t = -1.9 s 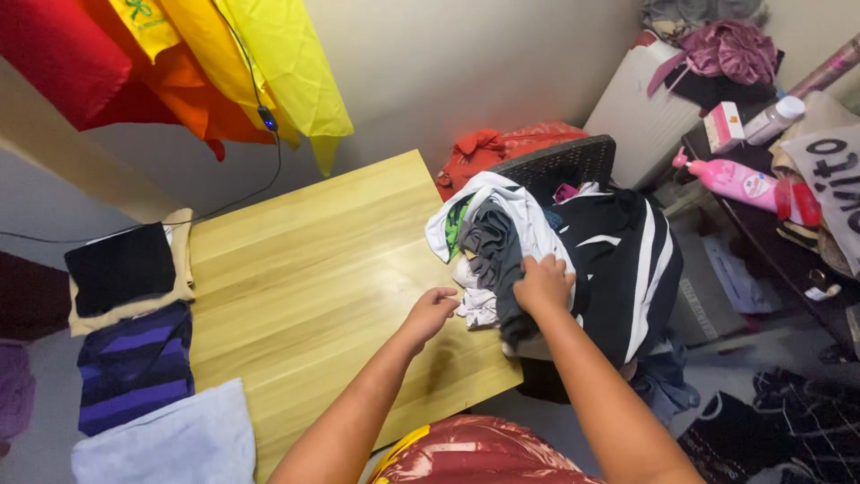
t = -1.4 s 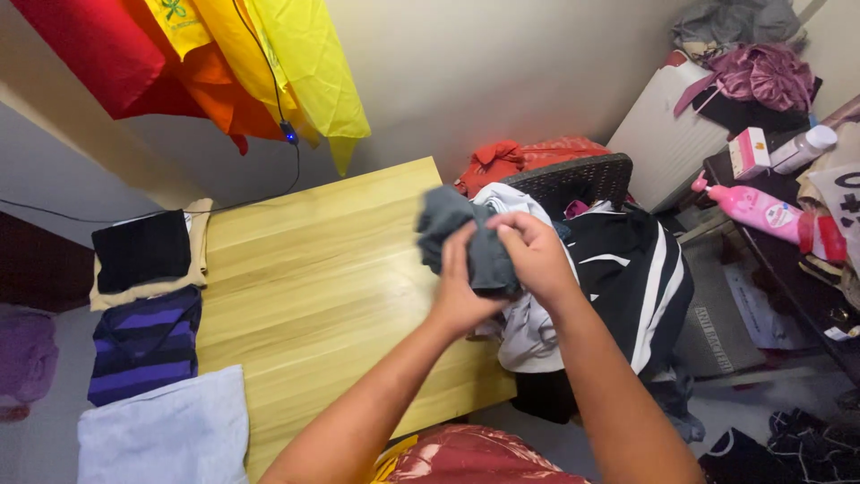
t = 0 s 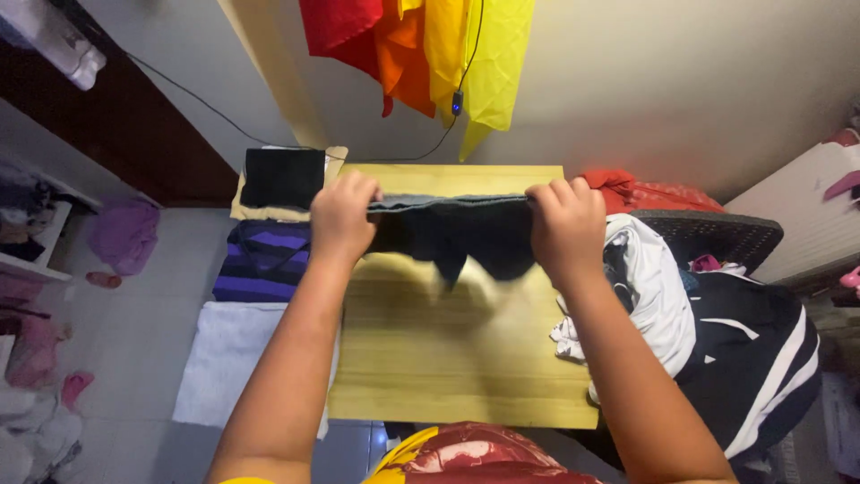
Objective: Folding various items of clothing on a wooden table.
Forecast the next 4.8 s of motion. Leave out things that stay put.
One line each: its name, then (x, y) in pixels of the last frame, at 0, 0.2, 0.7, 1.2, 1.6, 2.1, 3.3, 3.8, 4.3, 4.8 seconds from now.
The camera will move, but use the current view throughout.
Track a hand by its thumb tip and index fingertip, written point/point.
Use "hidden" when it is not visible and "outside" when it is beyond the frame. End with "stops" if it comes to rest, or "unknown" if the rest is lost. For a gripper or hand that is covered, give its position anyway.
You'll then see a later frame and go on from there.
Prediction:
dark gray shorts: (454, 235) (441, 212) (445, 271) (440, 298) (407, 290) (400, 297) (432, 301) (436, 297) (432, 285) (430, 288)
left hand: (375, 213)/(382, 203) (373, 254)/(387, 241) (400, 316)/(387, 331) (364, 328)/(354, 342) (367, 302)/(377, 307) (376, 325)/(363, 327) (388, 340)/(396, 325) (407, 302)/(397, 292) (434, 315)/(432, 284) (427, 298)/(401, 272)
right hand: (534, 202)/(531, 197) (523, 243)/(520, 239) (528, 294)/(545, 298) (518, 310)/(530, 325) (422, 298)/(437, 259) (445, 306)/(465, 294) (480, 330)/(464, 320) (471, 302)/(481, 300) (439, 305)/(441, 273) (455, 300)/(464, 265)

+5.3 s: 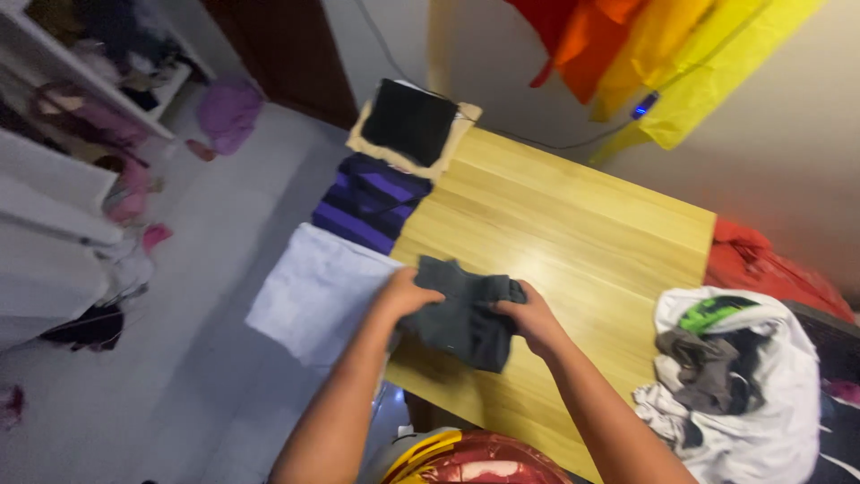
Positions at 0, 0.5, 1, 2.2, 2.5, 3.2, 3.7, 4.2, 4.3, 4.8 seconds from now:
dark gray shorts: (461, 313) (331, 322) (317, 319) stops
white shorts with dark waistband: (769, 383) (769, 383) (769, 383) (657, 373) (614, 304) (522, 348) (515, 358) (515, 353) (518, 357) (533, 353)
left hand: (441, 298)/(431, 287) (316, 280)/(301, 264) (516, 303)/(517, 293) (638, 326)/(651, 318) (527, 212)/(544, 199) (506, 355)/(494, 344) (502, 301)/(519, 278) (520, 314)/(516, 287) (526, 325)/(538, 304) (507, 275)/(500, 258)
right hand: (496, 307)/(501, 289) (398, 330)/(395, 307) (545, 353)/(555, 341) (671, 373)/(683, 348) (792, 347)/(796, 331) (592, 402)/(586, 380) (553, 308)/(538, 269) (579, 309)/(580, 308) (578, 319)/(581, 318) (637, 329)/(645, 329)

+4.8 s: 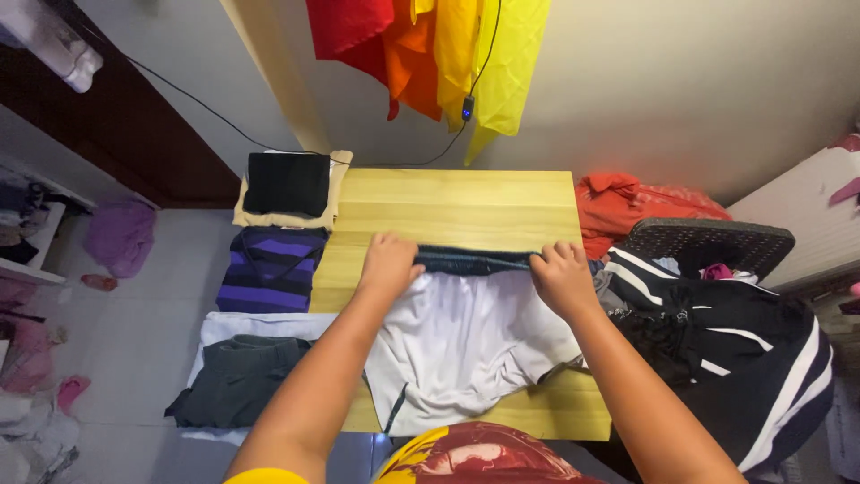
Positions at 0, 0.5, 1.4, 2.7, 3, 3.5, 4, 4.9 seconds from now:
white shorts with dark waistband: (468, 329) (467, 290) (457, 312) (451, 268) (441, 275) (446, 227) (447, 292) (450, 312)
left hand: (422, 273)/(411, 262) (394, 230)/(388, 224) (422, 254)/(426, 256) (443, 213)/(444, 188) (438, 185)/(437, 177) (437, 293)/(437, 257) (420, 384)/(429, 369) (451, 422)/(458, 392)
right hand: (533, 274)/(538, 271) (538, 238)/(547, 226) (491, 283)/(486, 271) (515, 231)/(498, 154) (482, 208)/(480, 182) (494, 275)/(490, 257) (497, 367)/(480, 355) (515, 287)/(513, 279)

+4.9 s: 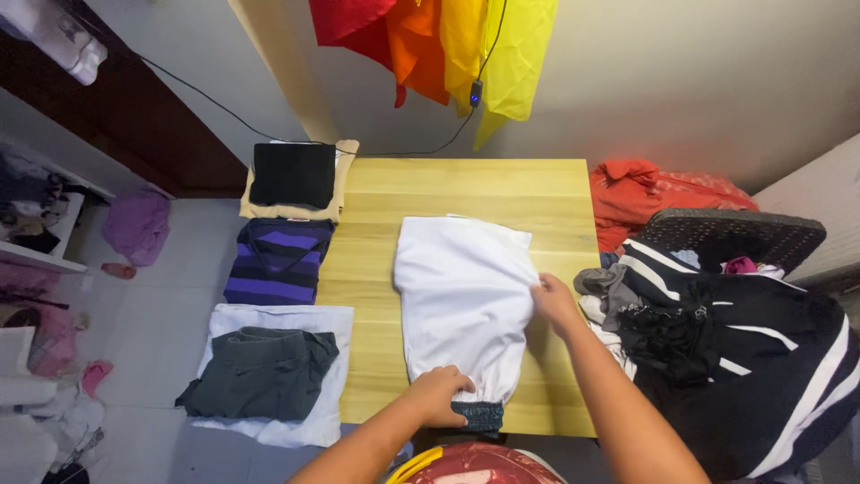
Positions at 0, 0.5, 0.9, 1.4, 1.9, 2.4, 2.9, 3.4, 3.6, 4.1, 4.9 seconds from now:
white shorts with dark waistband: (464, 309) (466, 322) (474, 321) (470, 316) (468, 278) (469, 271) (469, 305) (471, 299) (472, 313) (477, 319) (481, 342)
left hand: (463, 424)/(471, 393) (459, 437)/(463, 419) (440, 282)/(431, 265) (426, 232)/(411, 229) (453, 310)/(451, 279) (429, 368)/(450, 336) (454, 352)/(450, 334) (436, 345)/(423, 313) (435, 356)/(423, 330) (427, 354)/(429, 348) (440, 327)/(427, 318)
right hand: (532, 284)/(530, 276) (510, 260)/(521, 268) (535, 246)/(556, 243) (520, 233)/(524, 237) (482, 298)/(485, 267) (507, 371)/(487, 337) (508, 347)/(501, 349) (511, 342)/(522, 317) (514, 361)/(522, 327) (531, 373)/(512, 352) (533, 336)/(552, 317)

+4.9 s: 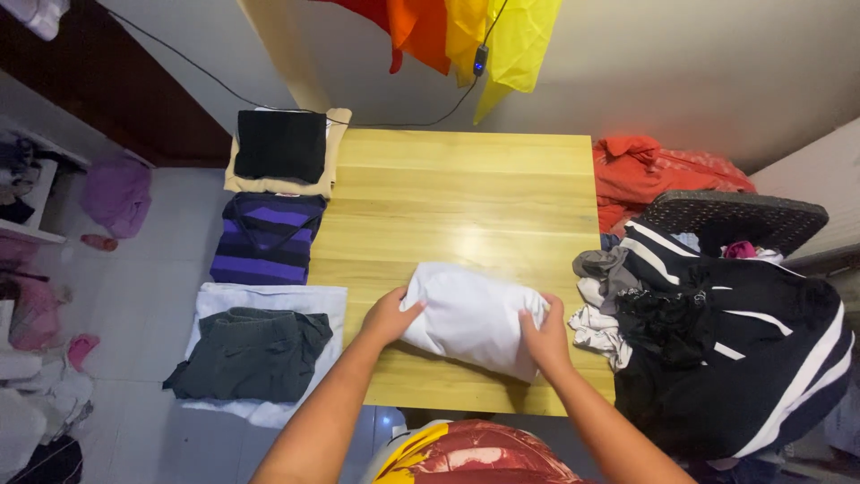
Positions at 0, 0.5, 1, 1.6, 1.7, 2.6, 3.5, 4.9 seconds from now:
white shorts with dark waistband: (470, 319) (468, 318) (479, 312) (269, 324) (280, 329) (245, 342) stops
black garment with white stripes: (752, 343) (752, 343) (752, 343) (752, 343) (752, 343) (752, 343) (752, 343) (712, 336)
small black lacy garment: (664, 323) (664, 323) (664, 323) (664, 323) (664, 323) (664, 323) (661, 312) (727, 230)
left hand: (428, 304)/(415, 295) (456, 324)/(446, 285) (442, 283)/(430, 290) (190, 324)/(183, 325) (191, 330)/(155, 328) (371, 308)/(363, 283) (577, 329)/(578, 314) (653, 305)/(651, 293)
right hand: (522, 312)/(541, 294) (480, 351)/(484, 314) (503, 307)/(523, 292) (299, 329)/(312, 297) (323, 339)/(329, 308) (405, 338)/(406, 326) (629, 355)/(643, 340) (770, 350)/(827, 376)

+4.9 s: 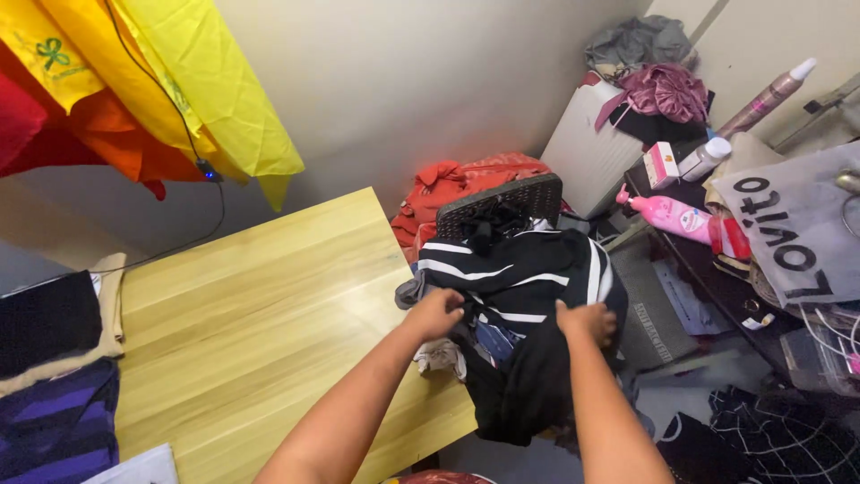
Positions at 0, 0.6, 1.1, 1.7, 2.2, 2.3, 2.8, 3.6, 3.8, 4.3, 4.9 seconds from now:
black garment with white stripes: (531, 309) (426, 295) (304, 340) (288, 336) (271, 341) (266, 346) (247, 358) (258, 339) (274, 334) (244, 332) (252, 313)
left hand: (461, 312)/(459, 301) (370, 281)/(371, 270) (286, 398)/(255, 373) (276, 413)/(247, 359) (260, 402)/(213, 354) (250, 390)/(221, 354) (139, 391)/(134, 373) (101, 395)/(80, 364) (174, 378)/(157, 342) (74, 369)/(67, 332) (70, 339)/(42, 291)
right hand: (562, 303)/(605, 304) (388, 345)/(407, 282) (315, 396)/(326, 390) (267, 363)/(278, 340) (211, 373)/(203, 340) (182, 416)/(156, 372) (280, 336)/(235, 316) (310, 287)/(303, 265) (276, 290)/(265, 279) (292, 315)/(272, 288) (309, 270)/(275, 245)

